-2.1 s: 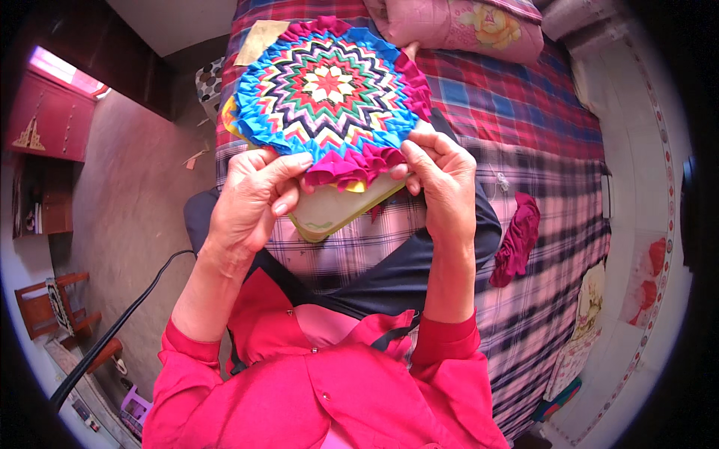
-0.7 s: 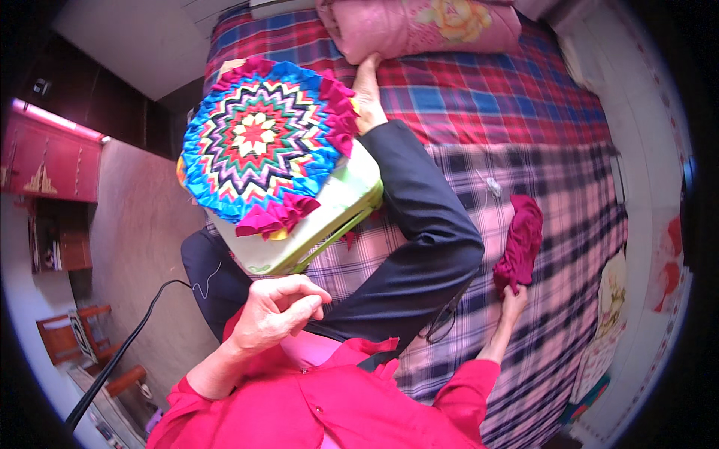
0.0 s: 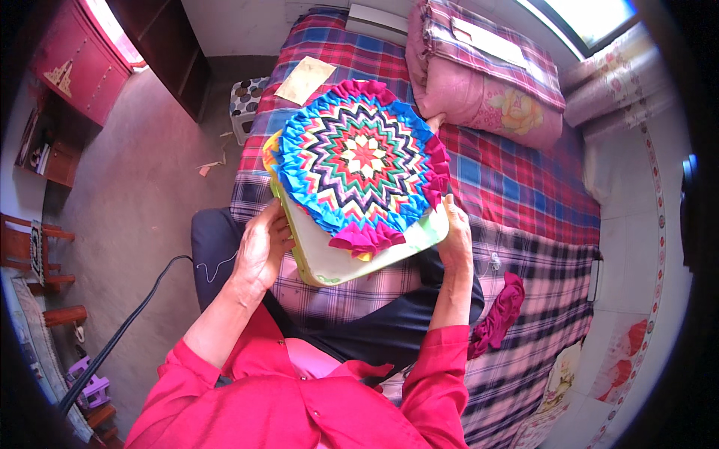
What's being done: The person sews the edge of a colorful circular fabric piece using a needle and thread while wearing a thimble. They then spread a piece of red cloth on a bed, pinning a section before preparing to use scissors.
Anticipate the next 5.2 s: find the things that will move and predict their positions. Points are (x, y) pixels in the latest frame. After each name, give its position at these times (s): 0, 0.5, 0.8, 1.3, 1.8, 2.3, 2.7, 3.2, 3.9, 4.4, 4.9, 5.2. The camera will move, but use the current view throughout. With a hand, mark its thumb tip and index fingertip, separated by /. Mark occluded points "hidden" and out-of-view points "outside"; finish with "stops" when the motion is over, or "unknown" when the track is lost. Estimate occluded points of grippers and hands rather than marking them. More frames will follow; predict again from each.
colorful circular fabric piece: (362, 161) (355, 140) (354, 68) (368, 60) (363, 108) stops
green plastic stool: (354, 230) (356, 213) (347, 156) (357, 141) (350, 132) stops
large magenta cloth: (500, 314) (500, 314) (500, 314) (500, 314) (502, 310) (499, 315) (495, 312) (497, 305) (499, 304) (498, 297) stops
small magenta fabric scrap: (372, 270) (372, 270) (372, 270) (372, 270) (372, 270) (372, 270) (352, 272) (326, 274) (259, 229) (207, 189) stops
small dark red fabric scrap: hidden (398, 256) (398, 256) (398, 256) (398, 256) (398, 256) (407, 246) (327, 275) hidden hidden hidden hidden
left hand: (272, 200)/(292, 202) (283, 169)/(292, 155) (267, 89)/(283, 89) (286, 77)/(297, 80) (225, 96)/(233, 98) (336, 259)/(342, 250) (394, 261)/(403, 254) (316, 273)/(324, 269) (269, 242)/(279, 234) (287, 284)/(292, 280) (315, 288)/(321, 283) (232, 205)/(233, 198)
right hand: (448, 198)/(429, 196) (439, 185)/(433, 176) (430, 132)/(421, 123) (421, 134)/(418, 126) (478, 334)/(493, 333) (501, 338)/(506, 339) (476, 342)/(480, 338) (460, 341)/(464, 336) (462, 341)/(465, 336) (461, 329)/(461, 325) (462, 330)/(461, 326) (467, 340)/(465, 336)

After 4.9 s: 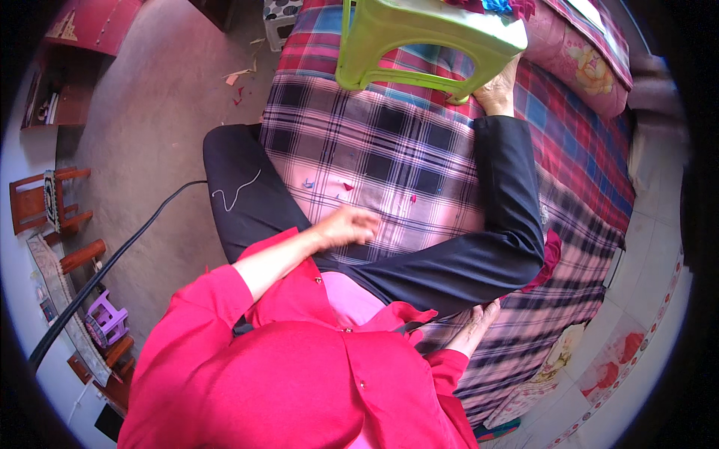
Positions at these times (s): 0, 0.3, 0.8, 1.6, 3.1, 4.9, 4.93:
large magenta cloth: (548, 260) (548, 260) (537, 304) (598, 319) (422, 202) (372, 193) (373, 196)
left hand: (366, 212)/(373, 207) (277, 108)/(278, 100) (273, 105)/(273, 94) (437, 184)/(432, 200) (362, 167)/(357, 176) (372, 235)/(356, 235) (369, 246)/(358, 240)
right hand: (496, 284)/(495, 278) (498, 296)/(496, 291) (540, 340)/(539, 333) (584, 118)/(569, 90) (534, 239)/(539, 228) (413, 238)/(421, 221) (416, 237)/(423, 218)

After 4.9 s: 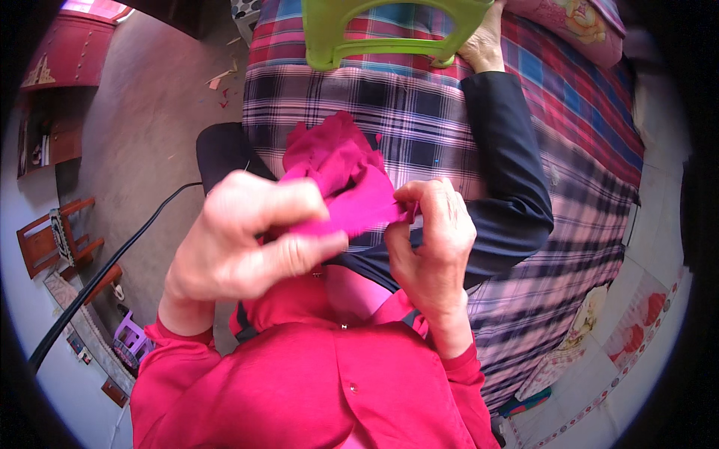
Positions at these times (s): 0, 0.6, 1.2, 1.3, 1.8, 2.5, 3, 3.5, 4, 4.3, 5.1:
green plastic stool: (391, 20) (391, 20) (391, 20) (391, 20) (391, 20) (391, 20) (391, 20) outside outside outside outside
large magenta cloth: (343, 182) (375, 224) (466, 189) (473, 167) (513, 100) (378, 127) (378, 126) (370, 123) (370, 123) (370, 123) (368, 117)
left hand: (333, 245)/(321, 239) (295, 287)/(303, 272) (179, 127)/(173, 109) (166, 107)/(159, 92) outside (242, 151)/(249, 141) (251, 104)/(252, 96) outside outside outside (262, 62)/(260, 55)
right hand: (404, 218)/(406, 197) (486, 259)/(500, 245) (654, 271)/(662, 255) (662, 265)/(669, 247) unknown

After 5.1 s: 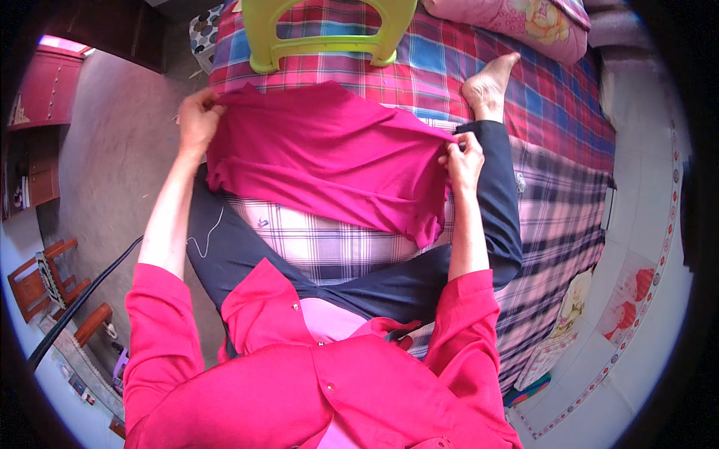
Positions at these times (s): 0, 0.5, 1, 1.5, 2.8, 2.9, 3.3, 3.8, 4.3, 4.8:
large magenta cloth: (328, 155) (329, 128) (332, 123) (335, 122) (331, 148) (329, 147) (327, 147) stops
left hand: (221, 108)/(219, 101) (190, 76)/(187, 62) (278, 138)/(285, 115) (284, 137)/(285, 129) (261, 212)/(270, 200) (258, 215)/(266, 205) (233, 176)/(234, 167) (196, 149)/(198, 143) (176, 153)/(181, 144) (165, 156)/(173, 142)
right hand: (451, 144)/(452, 143) (471, 125)/(476, 114) (431, 189)/(442, 187) (419, 168)/(431, 164) (433, 213)/(433, 207) (436, 226)/(435, 222) (414, 232)/(413, 222) (399, 241)/(397, 234) (399, 239)/(398, 232) (402, 236)/(404, 229)

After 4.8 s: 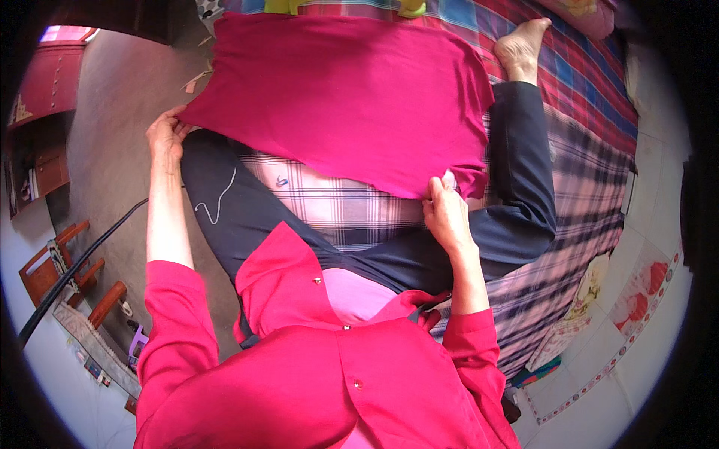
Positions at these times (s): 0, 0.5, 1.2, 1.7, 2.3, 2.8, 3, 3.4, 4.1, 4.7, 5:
large magenta cloth: (348, 99) (350, 95) (347, 94) (354, 90) (358, 88) (358, 91) (358, 87) (358, 88) (359, 90) (367, 92) (366, 90)
left hand: (174, 120)/(182, 105) (188, 108)/(192, 94) (245, 137)/(243, 128) (255, 104)/(253, 101) (250, 107)/(250, 103) (251, 108)/(250, 102) (251, 107)/(250, 106) (251, 107)/(250, 106) (251, 102)/(247, 102) (237, 118)/(238, 105) (239, 115)/(238, 106)
right hand: (432, 200)/(435, 192) (438, 184)/(441, 179) (437, 186)/(442, 181) (440, 164)/(444, 161) (444, 161)/(446, 156) (441, 159)/(446, 152) (440, 158)/(444, 150) (441, 158)/(444, 151) (450, 155)/(448, 150) (490, 176)/(490, 168) (466, 179)/(476, 175)

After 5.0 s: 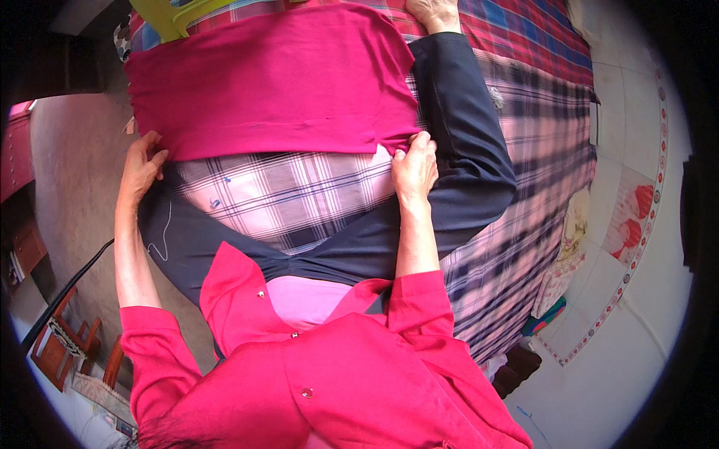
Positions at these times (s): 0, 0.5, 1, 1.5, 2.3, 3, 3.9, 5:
large magenta cloth: (273, 88) (274, 88) (276, 87) (276, 86) (282, 86) (279, 86) (275, 96) (280, 106)
left hand: (164, 150)/(161, 141) (164, 151)/(161, 143) (162, 150)/(161, 141) (226, 149)/(225, 141) (247, 171)/(251, 168) (121, 114)/(124, 119) (320, 175)/(326, 176) (323, 214)/(325, 199)
right hand: (405, 148)/(414, 141) (389, 165)/(400, 159) (416, 158)/(422, 150) (407, 153)/(414, 152) (400, 145)/(407, 150) (374, 178)/(367, 170) (343, 197)/(331, 205) (349, 199)/(348, 193)

